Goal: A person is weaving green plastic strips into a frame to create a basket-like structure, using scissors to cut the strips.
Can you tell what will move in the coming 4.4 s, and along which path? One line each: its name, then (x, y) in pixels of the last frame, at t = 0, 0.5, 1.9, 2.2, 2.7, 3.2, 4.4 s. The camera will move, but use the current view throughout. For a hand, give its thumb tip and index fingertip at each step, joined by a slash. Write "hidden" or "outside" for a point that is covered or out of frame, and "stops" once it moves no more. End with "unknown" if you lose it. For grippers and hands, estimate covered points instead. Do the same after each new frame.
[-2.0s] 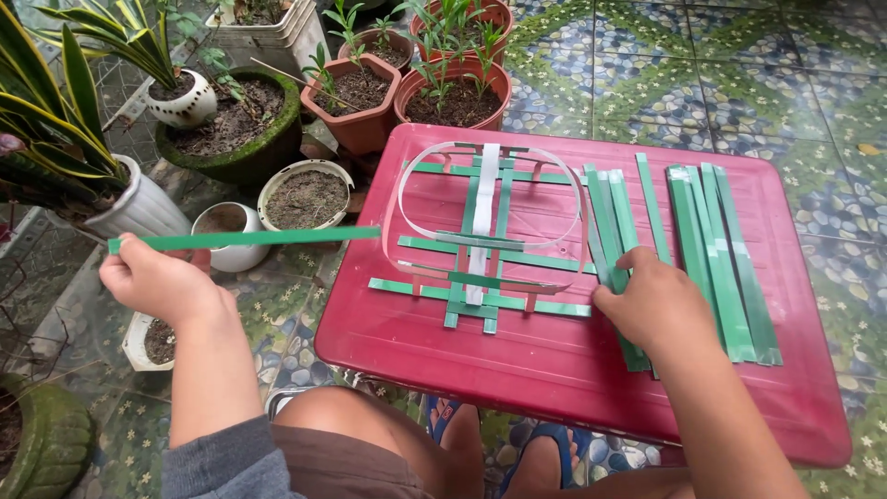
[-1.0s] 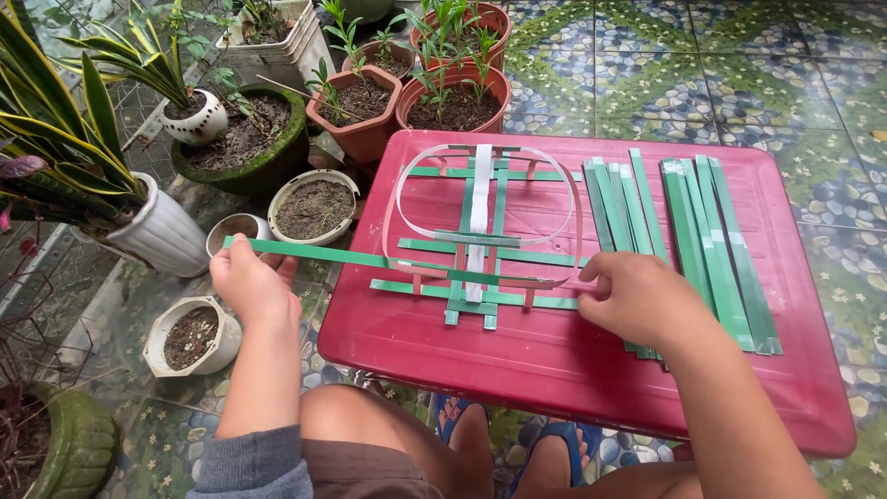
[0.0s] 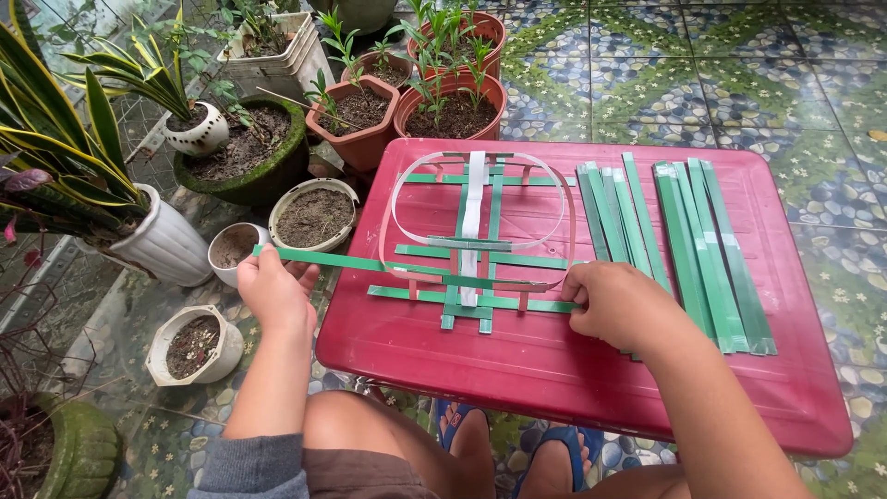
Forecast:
green plastic strip: (370, 265) (388, 264) (477, 284) (479, 287) stops
left hand: (266, 247)/(270, 252) (291, 238)/(294, 246) (378, 265)/(368, 270) (388, 270)/(380, 277) (372, 274)/(374, 272) (381, 275)/(379, 274) (393, 302)/(385, 279)
right hand: (581, 319)/(572, 307) (580, 320)/(581, 303) (587, 312)/(578, 294) (587, 313)/(579, 291) (586, 312)/(582, 288) (586, 308)/(581, 289) (576, 297)/(570, 280)

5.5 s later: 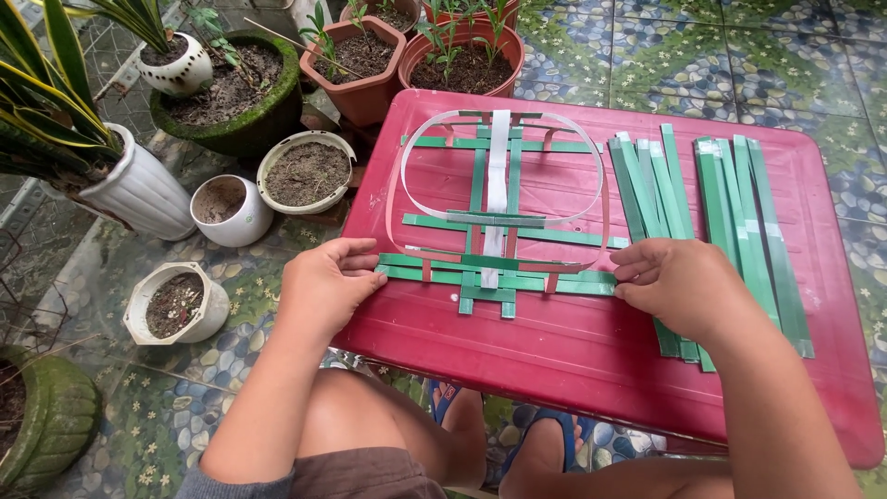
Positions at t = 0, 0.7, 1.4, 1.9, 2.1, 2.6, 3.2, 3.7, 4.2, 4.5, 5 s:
left hand: (381, 280)/(376, 244) (385, 277)/(378, 248) (401, 281)/(400, 261) (404, 283)/(413, 265) (400, 280)/(410, 264) stops
right hand: (624, 289)/(613, 270) (613, 294)/(612, 274) (600, 297)/(594, 281) (592, 293)/(585, 282) (600, 292)/(591, 284) (595, 294)/(592, 282) (598, 297)/(596, 284) (603, 292)/(600, 294) (606, 292)/(604, 288) (607, 291)/(606, 286) (619, 297)/(609, 283)

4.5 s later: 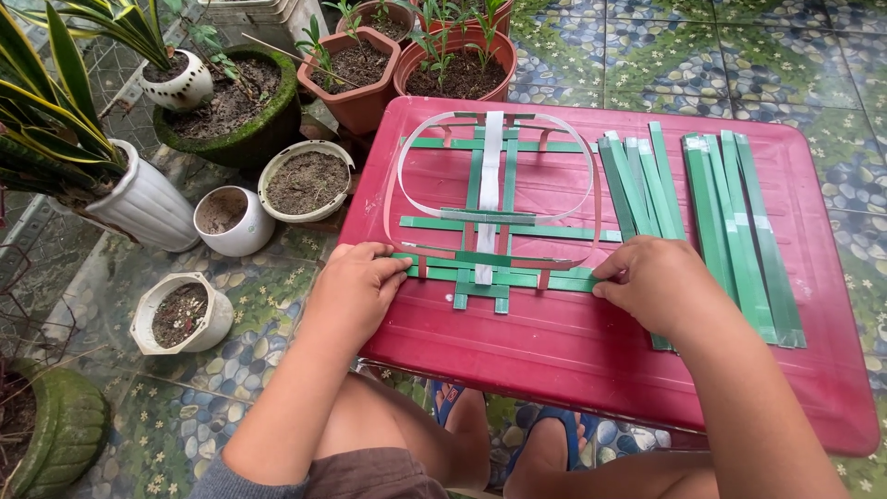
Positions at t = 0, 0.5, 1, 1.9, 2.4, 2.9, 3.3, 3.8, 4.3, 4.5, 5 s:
green plastic strip: (509, 229) (509, 229) (509, 229) (507, 225) (501, 231) (495, 247) stops
left hand: (401, 274)/(407, 260) (400, 274)/(406, 262) (401, 274)/(405, 263) (419, 273)/(406, 225) (418, 277)/(393, 227) (410, 285)/(388, 242) (404, 277)/(395, 234) (408, 275)/(394, 239) (407, 276)/(385, 238) (408, 275)/(389, 241) (396, 275)/(378, 228)
right hand: (600, 285)/(599, 280) (610, 290)/(601, 277) (610, 287)/(601, 283) (604, 269)/(603, 241) (601, 274)/(599, 249) (589, 298)/(595, 264) (590, 294)/(594, 257) (587, 291)/(596, 256) (585, 291)/(593, 258) (585, 292)/(592, 258) (594, 292)/(599, 251)

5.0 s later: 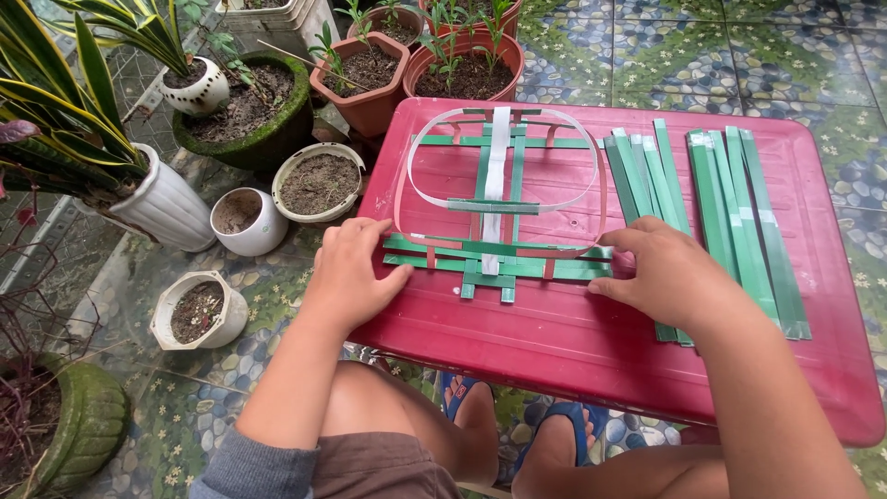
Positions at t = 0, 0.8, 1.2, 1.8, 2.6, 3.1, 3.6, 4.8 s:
green plastic strip: hidden (647, 237) (642, 231) (640, 228) (727, 180) (706, 193) (690, 203) (322, 193)
left hand: (405, 268)/(388, 223) (400, 133)/(406, 109) (451, 162)/(464, 151) (469, 179)/(487, 171) (551, 237)/(556, 250) (336, 135)/(385, 173) unknown
right hand: (597, 283)/(602, 244) (659, 254)/(674, 246) (660, 259)/(665, 247) (653, 256)/(661, 251) (639, 204)/(650, 201) unknown

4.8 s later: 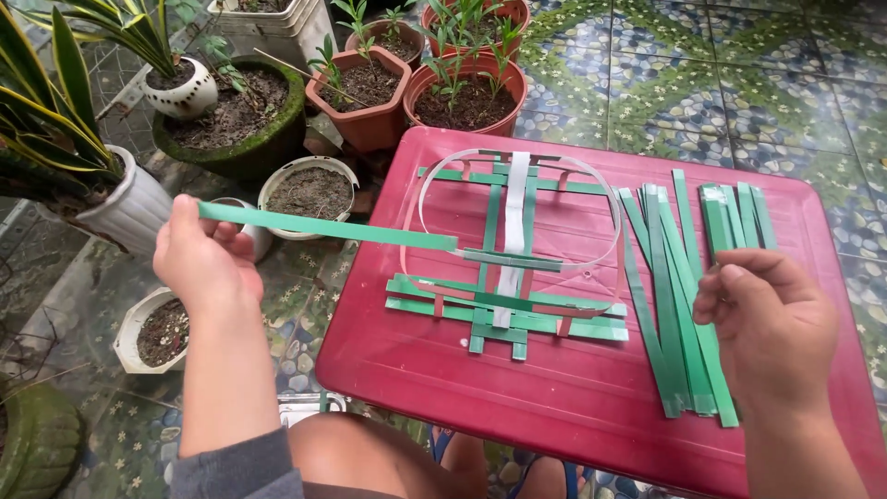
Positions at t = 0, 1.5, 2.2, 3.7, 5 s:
green plastic strip: (327, 227) (281, 227) hidden (285, 352) (274, 356)
woven strip basket frame with white and red loops: (513, 248) (513, 248) (529, 230) (519, 251) (517, 257)
left hand: (187, 200)/(196, 210) (141, 195)/(169, 196) (496, 286)/(488, 290) (410, 279)/(389, 289) (414, 337)/(402, 298)
right hand: (729, 271)/(720, 262) (632, 316)/(634, 310) (642, 303)/(642, 298) (651, 318)/(651, 327) (618, 335)/(624, 337)

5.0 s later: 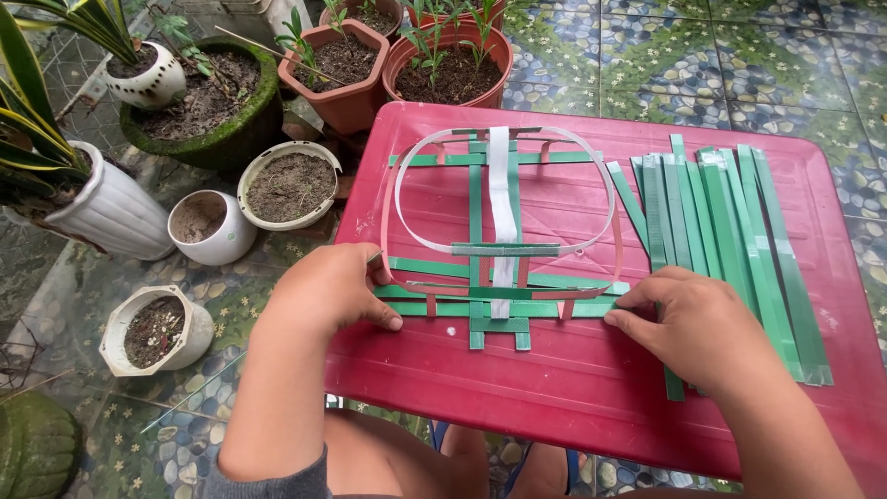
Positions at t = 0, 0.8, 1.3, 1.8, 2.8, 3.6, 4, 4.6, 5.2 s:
green plastic strip: (241, 359) (276, 341) (279, 350) (280, 349) (277, 344) (279, 344) stops
left hand: (394, 329)/(380, 288) (391, 290)/(376, 282) (394, 289)/(375, 286) (397, 290)/(375, 282) (390, 288)/(380, 278) (383, 278)/(375, 273) (386, 274)/(384, 263) stops
right hand: (612, 315)/(618, 317) (624, 313)/(621, 312) (628, 315)/(627, 304) (671, 300)/(655, 290) (612, 308)/(617, 287) (617, 306)/(627, 280) (616, 301)/(619, 269) (612, 303)/(617, 274) (612, 303)/(621, 260)

